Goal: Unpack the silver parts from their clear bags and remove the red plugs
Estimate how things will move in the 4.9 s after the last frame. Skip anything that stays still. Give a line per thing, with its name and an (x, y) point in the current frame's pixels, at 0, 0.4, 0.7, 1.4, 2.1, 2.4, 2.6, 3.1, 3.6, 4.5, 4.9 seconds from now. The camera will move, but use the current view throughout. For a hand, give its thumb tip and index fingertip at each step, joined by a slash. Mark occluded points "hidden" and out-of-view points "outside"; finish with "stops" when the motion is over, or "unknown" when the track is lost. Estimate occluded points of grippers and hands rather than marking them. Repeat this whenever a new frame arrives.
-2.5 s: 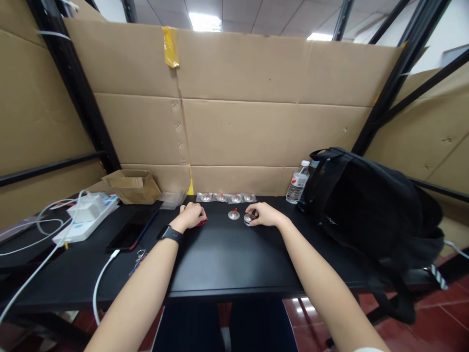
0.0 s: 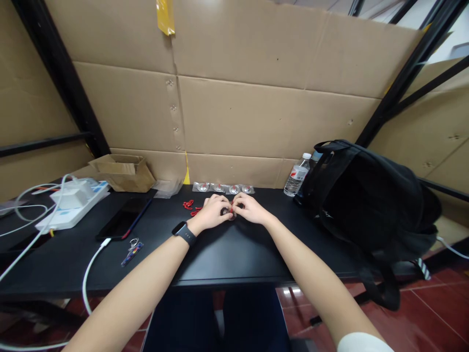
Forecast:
silver disc with red plug: (231, 217) (231, 217) (231, 217) (231, 217) (231, 216) (228, 219) (226, 221) (229, 198) (235, 194) (255, 189) (249, 195)
silver disc: (232, 207) (230, 206) (230, 205) (230, 205) (232, 208) (231, 211) (231, 211) (232, 200) (231, 196) (249, 190) (245, 196)
small clear plastic bag: hidden hidden (168, 188) (165, 177) (235, 191) (235, 191) (235, 191) (235, 191) (235, 191) (235, 191) (235, 203)
left hand: (232, 215)/(231, 214) (211, 193)/(211, 189) (167, 190)/(170, 189) (165, 184)/(164, 170) (229, 215)/(229, 218) (225, 214)/(226, 221) (223, 214)/(224, 220) (222, 198)/(221, 203) (227, 194)/(226, 195) (229, 206)/(232, 200) (225, 213)/(224, 211)
right hand: (232, 208)/(234, 212) (236, 207)/(235, 206) (237, 207)/(236, 206) (238, 206)/(235, 202) (235, 205)/(231, 206) (234, 207)/(233, 209) (234, 209)/(233, 210) (237, 199)/(236, 202) (234, 194)/(235, 196) (247, 187)/(248, 181) (239, 200)/(237, 191)

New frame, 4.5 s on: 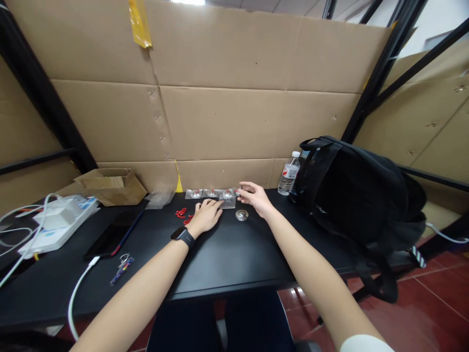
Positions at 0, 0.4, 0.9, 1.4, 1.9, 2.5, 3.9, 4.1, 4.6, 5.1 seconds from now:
silver disc with red plug: (238, 194) (235, 200) (229, 205) (232, 206) (231, 216) (225, 214) (220, 213) (221, 211) stops
silver disc: (240, 194) (237, 200) (231, 205) (234, 206) (232, 216) (226, 214) (221, 213) (222, 211) stops
small clear plastic bag: (228, 201) (225, 209) (221, 217) (215, 209) (216, 212) (215, 212) (219, 214) (220, 211) stops
left hand: (222, 211)/(225, 204) (218, 218)/(217, 216) (213, 219)/(217, 226) (206, 222)/(225, 220) (202, 224)/(224, 227) (205, 226)/(224, 230) (215, 216)/(215, 215) (214, 213)/(213, 213) (213, 208)/(214, 203) (216, 210)/(218, 199)
right hand: (238, 191)/(239, 184) (231, 204)/(229, 196) (229, 210)/(223, 201) (232, 213)/(229, 205) (229, 226)/(230, 221) (224, 226)/(226, 220) (228, 216)/(226, 215) (228, 212)/(229, 213) (233, 210)/(230, 203) (231, 208)/(228, 204)

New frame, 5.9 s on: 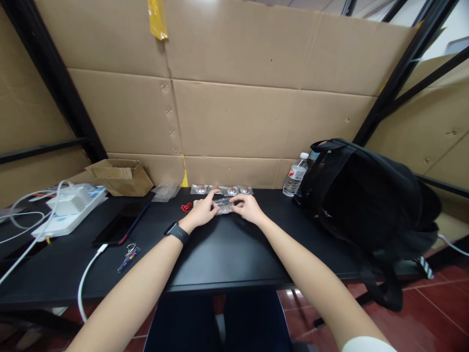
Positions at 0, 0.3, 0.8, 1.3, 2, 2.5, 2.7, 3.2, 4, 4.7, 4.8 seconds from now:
silver disc with red plug: (224, 206) (227, 207) (228, 208) (218, 197) (212, 192) (208, 189) (208, 189) (208, 189) hidden hidden hidden
silver disc: (226, 206) (227, 207) (229, 208) (219, 197) (213, 192) (208, 189) (208, 189) (208, 189) hidden hidden hidden
small clear plastic bag: (224, 206) (227, 207) (228, 208) (219, 197) (206, 188) (207, 189) (207, 189) (207, 189) hidden hidden hidden
silver disc: hidden hidden hidden hidden (244, 213) (245, 213) (245, 211) (244, 209) (230, 197) stops
red plug: hidden hidden hidden hidden hidden (194, 214) (195, 214) (207, 205) (225, 198) stops
left hand: (218, 208)/(221, 192) (220, 208)/(223, 206) (223, 213)/(227, 208) (212, 197)/(211, 197) (203, 185)/(198, 181) (198, 211)/(197, 211) (199, 211)/(198, 212) (206, 204)/(206, 207) (226, 199)/(228, 200) stops
right hand: (232, 208)/(229, 203) (234, 209)/(229, 205) (232, 213)/(232, 212) (235, 201)/(237, 203) (242, 207)/(241, 202) (248, 220)/(241, 210) (247, 219)/(242, 212) (244, 214)/(240, 206) (228, 207)/(229, 191) (228, 207)/(232, 196) (228, 208)/(231, 196)

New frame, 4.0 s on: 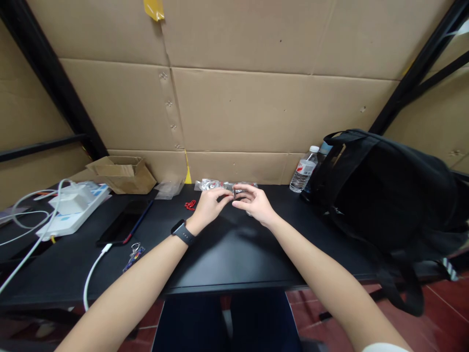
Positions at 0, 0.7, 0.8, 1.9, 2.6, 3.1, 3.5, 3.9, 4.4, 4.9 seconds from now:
silver disc: (235, 195) (234, 195) (234, 196) (234, 216) (235, 222) stops
red plug: (230, 196) (232, 196) (232, 197) (238, 213) (237, 220) stops
silver disc: hidden hidden hidden hidden (252, 209) (252, 209) (253, 208) (238, 197) stops
red plug: hidden hidden hidden hidden (199, 213) (208, 204) (220, 200) (232, 197) stops
left hand: (232, 196)/(233, 198) (231, 196)/(231, 198) (231, 197)/(231, 198) (217, 191)/(216, 195) (198, 213)/(197, 214) (209, 203)/(208, 206) (221, 203)/(221, 203) (231, 198)/(231, 198) stops
right hand: (234, 205)/(234, 188) (234, 206)/(238, 194) (234, 206)/(237, 194) (240, 214)/(240, 214) (255, 215)/(248, 206) (255, 217)/(247, 207) (256, 216)/(249, 205) (239, 208)/(238, 190) (237, 209)/(238, 188) (237, 205)/(238, 200)

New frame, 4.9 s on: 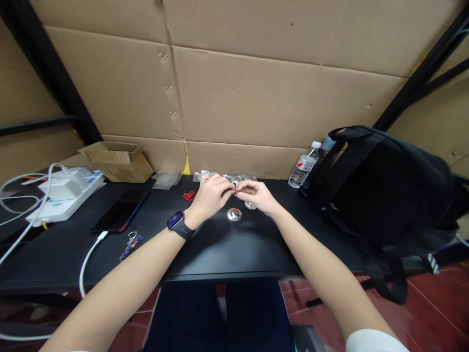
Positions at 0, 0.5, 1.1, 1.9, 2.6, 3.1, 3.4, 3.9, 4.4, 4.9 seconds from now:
silver disc: (236, 190) (235, 197) (236, 200) (236, 202) stops
red plug: (234, 190) (239, 195) (239, 197) (238, 200) stops
small clear plastic bag: hidden hidden hidden hidden (169, 175) (173, 177) (176, 179) (189, 151) (233, 191) (244, 192)
left hand: (234, 191)/(234, 193) (231, 190)/(233, 188) (209, 197)/(209, 199) (208, 199)/(208, 201) (168, 179)/(165, 170) (168, 171)/(167, 173) (176, 175)/(177, 181) (184, 164)/(188, 159) (222, 203)/(228, 203) (231, 209)/(233, 213)
right hand: (238, 197)/(239, 192) (239, 195)/(240, 197) (240, 197)/(239, 198) (251, 210)/(245, 202) (250, 209)/(245, 203) (250, 210)/(245, 203) (250, 210)/(244, 203) (249, 208)/(244, 201) (239, 202)/(234, 198) (240, 204)/(237, 204)

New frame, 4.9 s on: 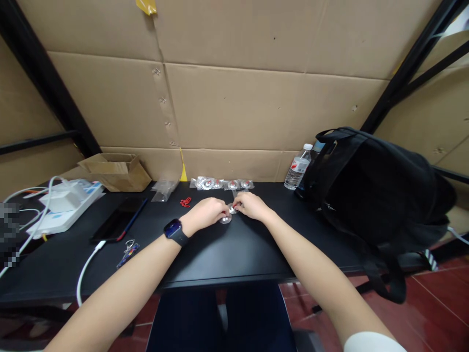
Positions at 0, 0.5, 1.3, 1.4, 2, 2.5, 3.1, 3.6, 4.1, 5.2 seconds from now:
silver disc: (225, 217) (223, 194) (226, 196) (226, 196) (241, 187) (230, 199) (234, 198) (247, 208) (239, 209) (224, 202)
red plug: (226, 214) (218, 193) hidden hidden hidden hidden hidden hidden hidden hidden
silver disc: (232, 208) (229, 194) (229, 196) (229, 196) (244, 187) (232, 199) (236, 198) (248, 208) (240, 209) (226, 202)
red plug: (234, 206) (232, 193) hidden hidden hidden hidden hidden hidden hidden hidden
small clear plastic bag: (236, 195) (236, 195) (236, 195) (236, 195) (236, 195) (228, 211) (230, 212) (228, 206) (226, 207) (222, 205)
left hand: (226, 213)/(229, 217) (222, 195)/(223, 197) (227, 196)/(225, 195) (227, 196)/(225, 195) (219, 190)/(221, 187) (210, 202)/(224, 199) (207, 216)/(230, 223) (211, 219)/(234, 221) (210, 221)/(234, 224) (210, 215)/(226, 219)
right hand: (236, 208)/(233, 208) (231, 194)/(233, 195) (229, 197)/(227, 187) (229, 198)/(227, 187) (239, 192)/(240, 180) (230, 204)/(226, 196) (232, 203)/(228, 192) (244, 219)/(243, 215) (238, 219)/(236, 213) (227, 205)/(225, 199)

